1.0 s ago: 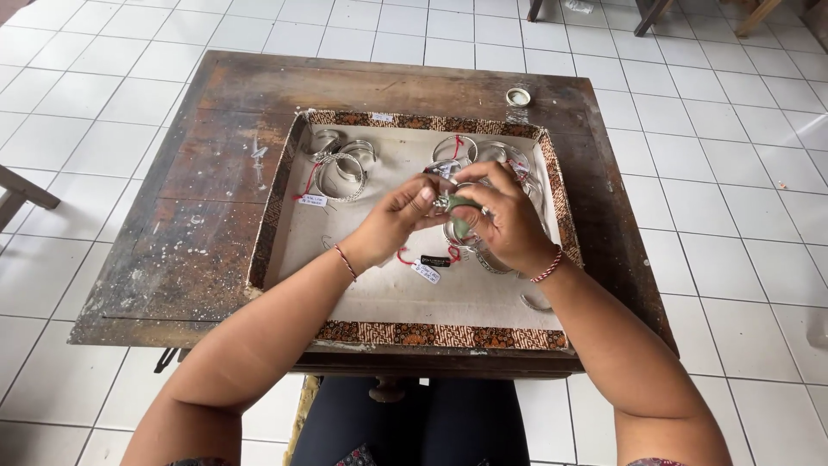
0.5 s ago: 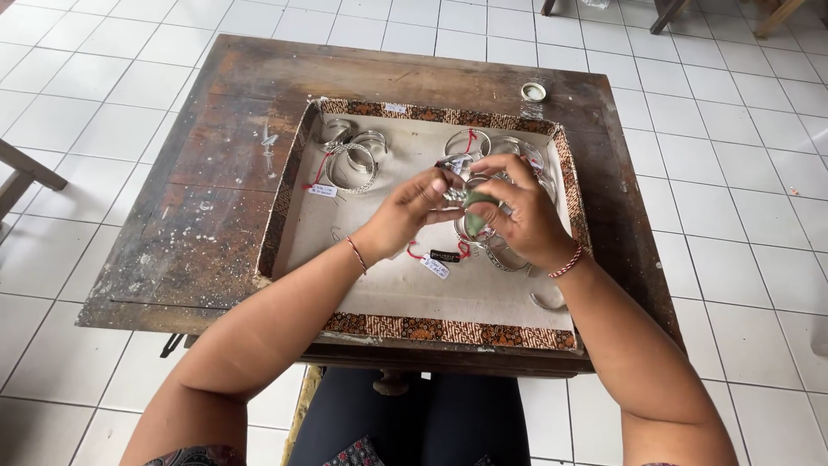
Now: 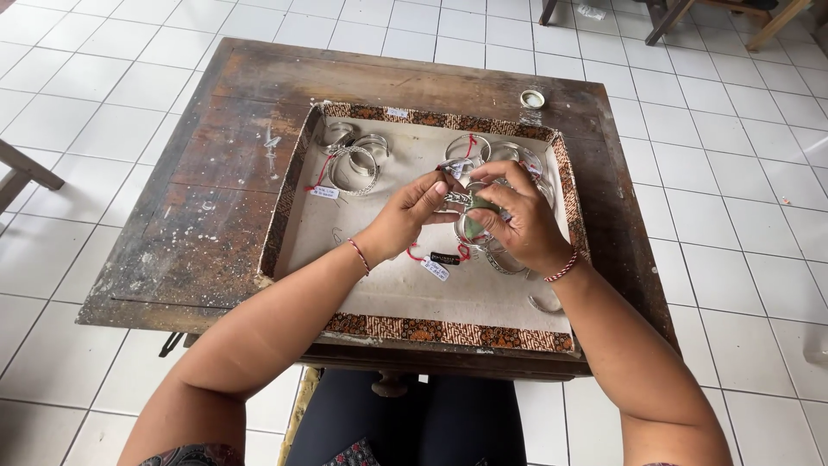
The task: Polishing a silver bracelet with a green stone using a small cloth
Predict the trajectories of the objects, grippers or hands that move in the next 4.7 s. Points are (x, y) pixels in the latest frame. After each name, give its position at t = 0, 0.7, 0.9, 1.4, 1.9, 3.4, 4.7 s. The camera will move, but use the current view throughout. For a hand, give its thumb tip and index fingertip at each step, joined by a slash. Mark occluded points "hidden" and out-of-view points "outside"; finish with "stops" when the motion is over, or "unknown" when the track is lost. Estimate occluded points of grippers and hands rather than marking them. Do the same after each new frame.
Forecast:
left hand: (446, 184)/(457, 197) (448, 185)/(460, 192) (453, 191)/(461, 194) (446, 185)/(452, 190) (444, 182)/(457, 176) (450, 186)/(466, 187) (451, 193)/(464, 190)
right hand: (468, 209)/(478, 208) (481, 203)/(485, 220) (471, 211)/(474, 227) (464, 215)/(465, 218) (467, 210)/(461, 204) (462, 217)/(463, 222) (462, 228)/(474, 231)

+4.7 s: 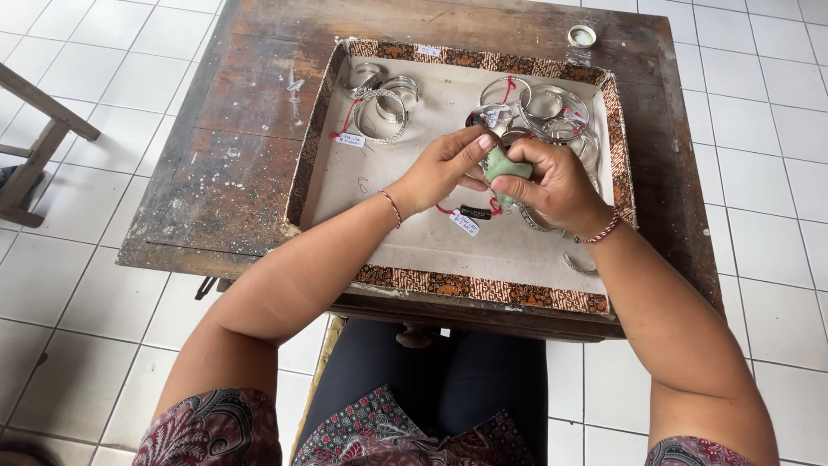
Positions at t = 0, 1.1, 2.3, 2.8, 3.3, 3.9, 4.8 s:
silver bracelet: (492, 153) (493, 154) (499, 160) (491, 163) (489, 157) (496, 147) (504, 134)
small green polishing cloth: (505, 172) (511, 164) (519, 168) (511, 167) (512, 162) (527, 150) (532, 139)
left hand: (488, 141)/(501, 138) (488, 141)/(502, 143) (497, 147)/(507, 151) (486, 141)/(500, 141) (486, 134)/(498, 131) (485, 137)/(498, 133) (481, 146)/(500, 109)
right hand: (499, 178)/(511, 182) (499, 174)/(508, 178) (507, 160)/(515, 176) (497, 172)/(504, 175) (494, 175)/(503, 164) (514, 146)/(521, 150) (524, 134)/(533, 150)

